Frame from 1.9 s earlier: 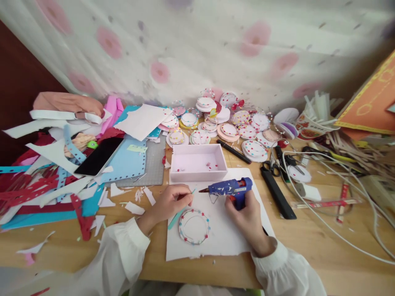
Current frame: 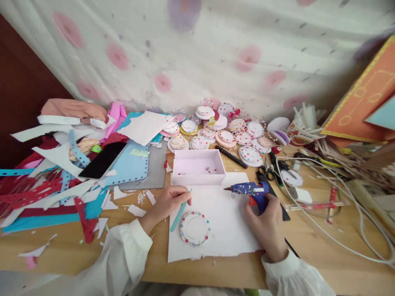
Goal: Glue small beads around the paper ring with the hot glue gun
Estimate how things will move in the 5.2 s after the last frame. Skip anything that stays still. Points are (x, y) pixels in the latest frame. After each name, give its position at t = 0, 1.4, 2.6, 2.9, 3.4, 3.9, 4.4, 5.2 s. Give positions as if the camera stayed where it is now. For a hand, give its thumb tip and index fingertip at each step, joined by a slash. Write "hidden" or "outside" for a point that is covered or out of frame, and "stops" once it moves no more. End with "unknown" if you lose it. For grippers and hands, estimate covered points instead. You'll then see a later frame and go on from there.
teal tweezers: (180, 213) (227, 202) (221, 201) (221, 201) (221, 201) (220, 201) (219, 201) (239, 199)
left hand: (191, 195)/(187, 207) (192, 206)/(193, 210) (197, 210)/(195, 215) (197, 210)/(195, 215) (197, 210)/(195, 215) (197, 210)/(195, 215) (197, 210)/(195, 216) (191, 195)/(193, 178)
right hand: (246, 201)/(261, 195) (226, 200)/(225, 202) (218, 203)/(217, 204) (218, 202)/(218, 203) (218, 201)/(217, 203) (217, 201)/(216, 202) (216, 201)/(215, 203) (230, 197)/(235, 195)

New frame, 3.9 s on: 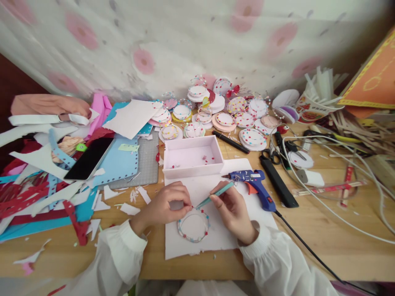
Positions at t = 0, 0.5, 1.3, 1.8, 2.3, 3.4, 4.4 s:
teal tweezers: (216, 195) (215, 195) (237, 193) (231, 173) (226, 176) (191, 166) (199, 159)
left hand: (191, 206)/(190, 212) (191, 206)/(190, 213) (183, 190)/(186, 171) (182, 192)/(181, 187) stops
right hand: (213, 195)/(212, 197) (212, 195)/(211, 197) (227, 190)/(232, 188) (221, 169)/(224, 170) (219, 172)/(220, 174) (188, 168)/(182, 169) (208, 161)/(207, 164)

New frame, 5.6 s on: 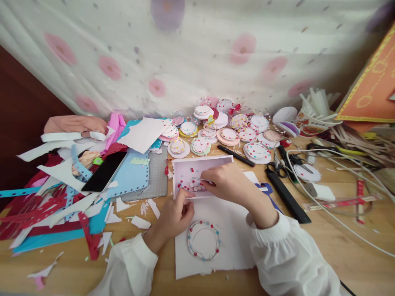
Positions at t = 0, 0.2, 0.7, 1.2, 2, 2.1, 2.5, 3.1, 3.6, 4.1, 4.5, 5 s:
teal tweezers: (204, 182) (203, 183) (204, 182) (201, 181) (230, 196) (228, 202) (220, 207) (217, 209) (218, 207) (220, 206) (189, 199) (179, 214)
left hand: (191, 204)/(193, 200) (190, 204)/(193, 201) (189, 205)/(193, 198) (190, 204)/(193, 196) (189, 201)/(185, 178) (188, 199)/(187, 183) (197, 204)/(198, 204) (195, 202)/(196, 207) (196, 202)/(196, 209) (195, 200)/(198, 207) (190, 195)/(187, 212) (184, 195)/(180, 208)
right hand: (206, 180)/(210, 186) (205, 181)/(209, 186) (204, 180)/(207, 185) (202, 179)/(206, 185) (224, 196)/(220, 196) (223, 202)/(218, 202) (215, 207)/(209, 208) (213, 209)/(207, 208) (214, 207)/(210, 209) (217, 206)/(212, 206) (197, 209)/(191, 203) (239, 208)/(241, 196)

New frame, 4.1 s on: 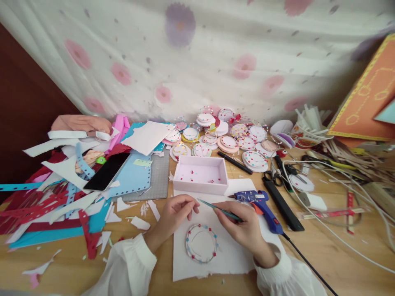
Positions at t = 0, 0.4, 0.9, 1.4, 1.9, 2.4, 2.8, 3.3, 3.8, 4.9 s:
blue hot glue gun: (256, 197) (256, 197) (256, 197) (256, 198) (244, 188) (236, 191) stops
teal tweezers: (220, 210) (191, 202) (180, 216) (178, 221) (180, 225) (182, 228) stops
left hand: (196, 203)/(199, 210) (191, 198)/(187, 214) (186, 197)/(182, 209) (189, 202)/(181, 214) (191, 210)/(180, 216) (192, 214)/(179, 215) stops
right hand: (216, 209)/(212, 209) (198, 211)/(192, 205) (238, 213)/(240, 201) (256, 212)/(268, 206) (236, 200)/(245, 202) (232, 202)/(241, 205) stops

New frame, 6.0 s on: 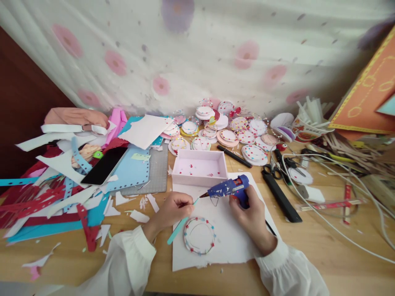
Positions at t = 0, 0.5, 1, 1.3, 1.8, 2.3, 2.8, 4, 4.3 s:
blue hot glue gun: (233, 187) (260, 186) stops
teal tweezers: (181, 224) (181, 224) (186, 219) (182, 219) (231, 197) (219, 202) (218, 202) (218, 208) (218, 208)
left hand: (190, 209)/(178, 209) (190, 210)/(178, 209) (192, 200)/(184, 211) (186, 194)/(182, 205) (190, 199)/(185, 213) (190, 218)/(189, 222) (193, 214)/(192, 220) stops
right hand: (232, 197)/(238, 198) (253, 199)/(268, 189) (209, 213)/(200, 208) (185, 207)/(183, 209) (222, 199)/(222, 197) (215, 205)/(216, 205) (213, 205)/(215, 206) (213, 213)/(211, 211) (213, 213)/(211, 212)

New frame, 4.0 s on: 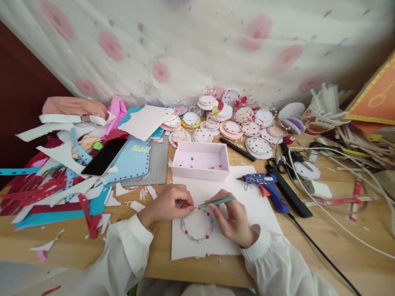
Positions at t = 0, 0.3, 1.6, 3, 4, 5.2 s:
teal tweezers: (217, 201) (217, 201) (234, 192) (208, 170) (227, 194) (222, 197)
pink box of beads: (201, 160) (201, 160) (198, 165) (199, 168) (199, 163) (199, 163)
left hand: (193, 207)/(191, 211) (193, 206)/(191, 211) (186, 187)/(188, 181) (189, 194)/(186, 191) (191, 190)/(194, 193) (194, 191)/(195, 198)
right hand: (212, 206)/(210, 205) (212, 206)/(210, 205) (228, 190)/(231, 189) (206, 170)/(212, 173) (224, 193)/(240, 198) (219, 194)/(236, 200)

